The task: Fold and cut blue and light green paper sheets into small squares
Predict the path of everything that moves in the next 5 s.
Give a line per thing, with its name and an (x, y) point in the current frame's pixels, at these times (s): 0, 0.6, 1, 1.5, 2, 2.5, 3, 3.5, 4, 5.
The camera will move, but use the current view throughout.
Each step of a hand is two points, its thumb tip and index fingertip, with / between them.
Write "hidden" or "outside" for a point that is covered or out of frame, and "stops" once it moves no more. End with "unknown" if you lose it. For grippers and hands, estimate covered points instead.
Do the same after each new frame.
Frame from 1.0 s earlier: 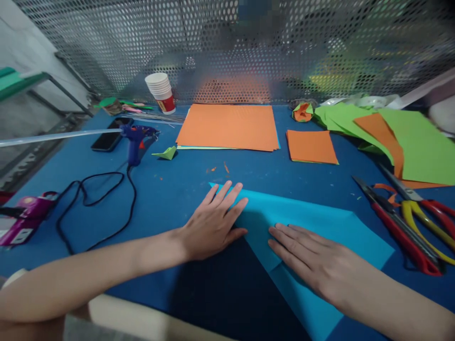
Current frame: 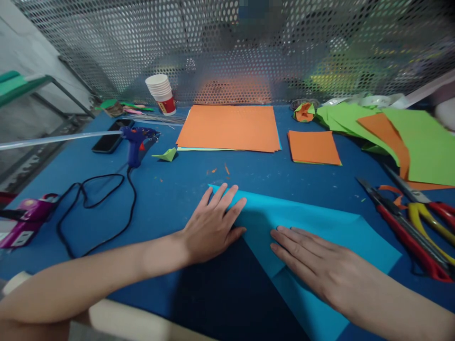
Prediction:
left hand: (244, 228)/(245, 201) (238, 221)/(240, 197) (238, 222)/(243, 197) (238, 221)/(242, 196) (239, 221)/(240, 197) (274, 248)/(286, 224) (273, 243)/(279, 202) (256, 235)/(262, 193) (280, 317)/(298, 247) (279, 317)/(297, 250)
right hand: (300, 262)/(268, 249) (296, 263)/(269, 244) (296, 263)/(272, 244) (295, 263)/(274, 244) (296, 263)/(275, 245) (278, 294)/(275, 255) (281, 305)/(270, 246) (275, 303)/(269, 245) (279, 240)/(266, 198) (307, 236)/(321, 190)

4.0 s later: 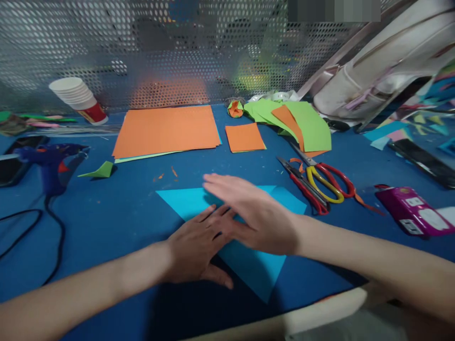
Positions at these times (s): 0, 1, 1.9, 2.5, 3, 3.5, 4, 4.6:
blue paper sheet: (242, 223) (244, 222) (238, 223) (241, 222) (240, 226) (243, 233) (244, 236) (232, 232)
left hand: (233, 292)/(243, 226) (233, 292)/(243, 229) (184, 220)/(171, 184) (209, 244)/(207, 202) (222, 274)/(229, 256) (215, 287)/(228, 274) (221, 300)/(226, 278) (200, 276)/(214, 274)
right hand: (210, 228)/(202, 194) (247, 215)/(250, 175) (233, 236)/(230, 194) (253, 215)/(257, 182) (273, 194)/(263, 179) (299, 209)/(283, 205) (294, 213)/(283, 212) (295, 223)/(283, 225)

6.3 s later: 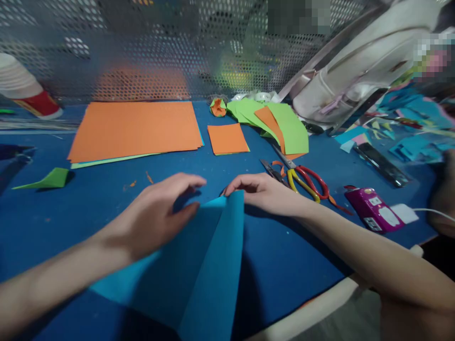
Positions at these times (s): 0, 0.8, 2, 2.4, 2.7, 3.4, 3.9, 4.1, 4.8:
blue paper sheet: (196, 265) (208, 208) (226, 216) (224, 221) (222, 220) (226, 221) (222, 217) (222, 217) (228, 232)
left hand: (192, 209)/(191, 190) (166, 175)/(156, 176) (170, 194)/(159, 202) (170, 194)/(168, 198) (169, 192)/(173, 194) (166, 197)/(153, 203) (152, 200)/(158, 199) (157, 200)/(156, 199) (160, 198)/(160, 207)
right hand: (229, 196)/(226, 200) (244, 182)/(231, 185) (234, 195)/(242, 202) (237, 195)/(236, 198) (235, 194)/(237, 191) (242, 195)/(241, 197) (241, 195)/(242, 196) (241, 195)/(241, 197) (248, 200)/(243, 203)

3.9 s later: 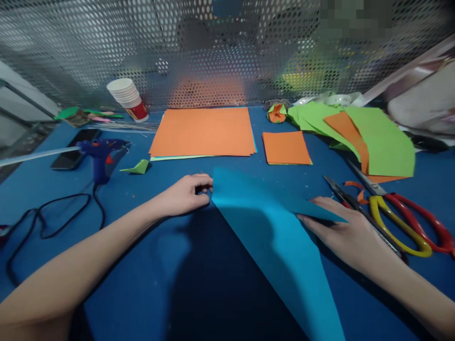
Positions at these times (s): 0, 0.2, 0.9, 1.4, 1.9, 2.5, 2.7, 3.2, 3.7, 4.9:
blue paper sheet: (276, 232) (274, 232) (281, 251) (283, 253) (280, 257) (281, 255) (281, 255) (280, 256) (280, 259) (286, 244)
left hand: (206, 197)/(211, 198) (210, 198)/(209, 197) (213, 197)/(211, 205) (210, 201)/(214, 211) (220, 200)/(221, 209) (260, 250)/(280, 225) (259, 251)/(278, 226) (258, 259)/(282, 224) (213, 260)/(234, 211) (229, 191)/(226, 197)
right hand: (302, 213)/(301, 214) (302, 213)/(300, 216) (310, 222)/(301, 222) (316, 220)/(297, 223) (315, 227)/(296, 224) (321, 230)/(300, 226) (325, 221)/(299, 205) (262, 259)/(265, 205) (280, 265)/(284, 212) (294, 243)/(284, 204)

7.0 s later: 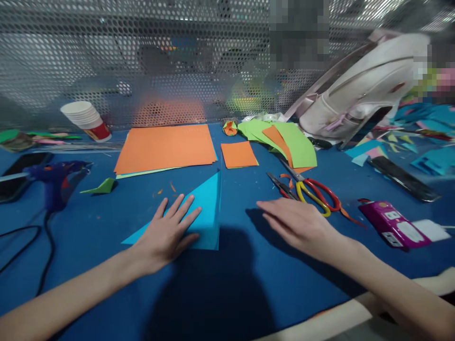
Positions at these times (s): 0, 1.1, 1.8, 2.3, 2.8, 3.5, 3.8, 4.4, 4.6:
blue paper sheet: (196, 223) (168, 270) (183, 294) (192, 308) (195, 242) (190, 225) (187, 215) (191, 208) (187, 208)
red and black utility knife: (284, 189) (284, 189) (290, 197) (185, 231) (187, 188) (266, 211) (266, 215) stops
left hand: (195, 233)/(201, 210) (178, 267)/(185, 227) unknown
right hand: (269, 221)/(253, 212) (229, 251)/(222, 248) (296, 206)/(291, 192) (202, 239)/(207, 242) (197, 205)/(190, 197) (276, 216)/(267, 209) (278, 218)/(264, 210) (278, 221)/(262, 209) (279, 222)/(263, 211)

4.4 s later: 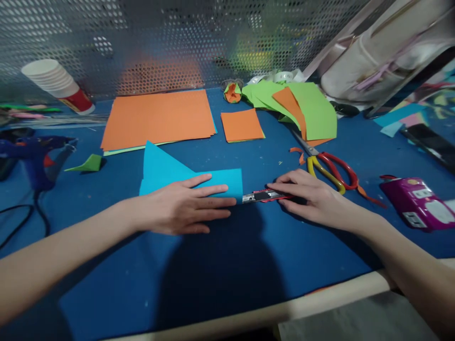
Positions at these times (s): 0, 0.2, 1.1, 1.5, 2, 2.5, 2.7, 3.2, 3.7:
red and black utility knife: (270, 195) (267, 197) (268, 198) (268, 200) (268, 202) (267, 204) (266, 205) (265, 206) (266, 209)
left hand: (207, 230)/(228, 218) (207, 220)/(223, 202) unknown
right hand: (282, 199)/(264, 187) (283, 201)/(265, 189) (285, 204)/(266, 193) (285, 207)/(267, 195) (285, 208)/(266, 196) (284, 211)/(265, 198) (283, 212)/(264, 200) (281, 215)/(262, 202) (279, 217)/(260, 204)

